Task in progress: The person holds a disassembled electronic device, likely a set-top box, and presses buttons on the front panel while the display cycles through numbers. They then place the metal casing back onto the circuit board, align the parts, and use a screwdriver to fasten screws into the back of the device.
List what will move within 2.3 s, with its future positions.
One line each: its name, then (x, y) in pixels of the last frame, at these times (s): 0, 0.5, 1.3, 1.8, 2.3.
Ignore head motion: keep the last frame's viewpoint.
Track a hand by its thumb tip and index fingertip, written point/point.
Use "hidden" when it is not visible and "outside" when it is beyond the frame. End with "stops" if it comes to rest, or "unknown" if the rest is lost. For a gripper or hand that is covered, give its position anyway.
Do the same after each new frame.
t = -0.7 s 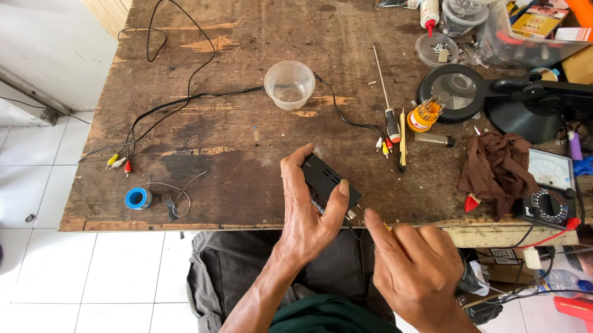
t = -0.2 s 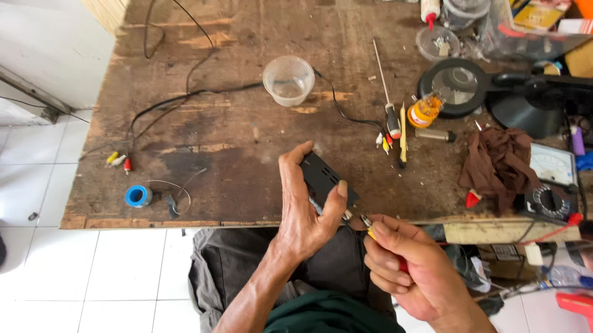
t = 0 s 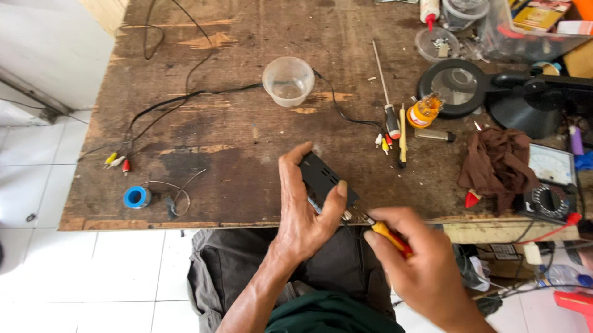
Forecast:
black set-top box: (326, 185) (319, 183) (262, 192) (252, 188) (252, 193)
yellow and red screwdriver: (386, 235) (377, 244) (338, 210) (325, 201) (324, 209)
left hand: (339, 186)/(311, 147) (337, 186)/(307, 144) (199, 184)/(205, 178) (188, 182)/(198, 172) (211, 191)/(204, 167)
right hand: (371, 237)/(371, 218) (369, 229)/(352, 209) (323, 211)/(325, 193) (310, 201)/(311, 178) (311, 215)/(311, 183)

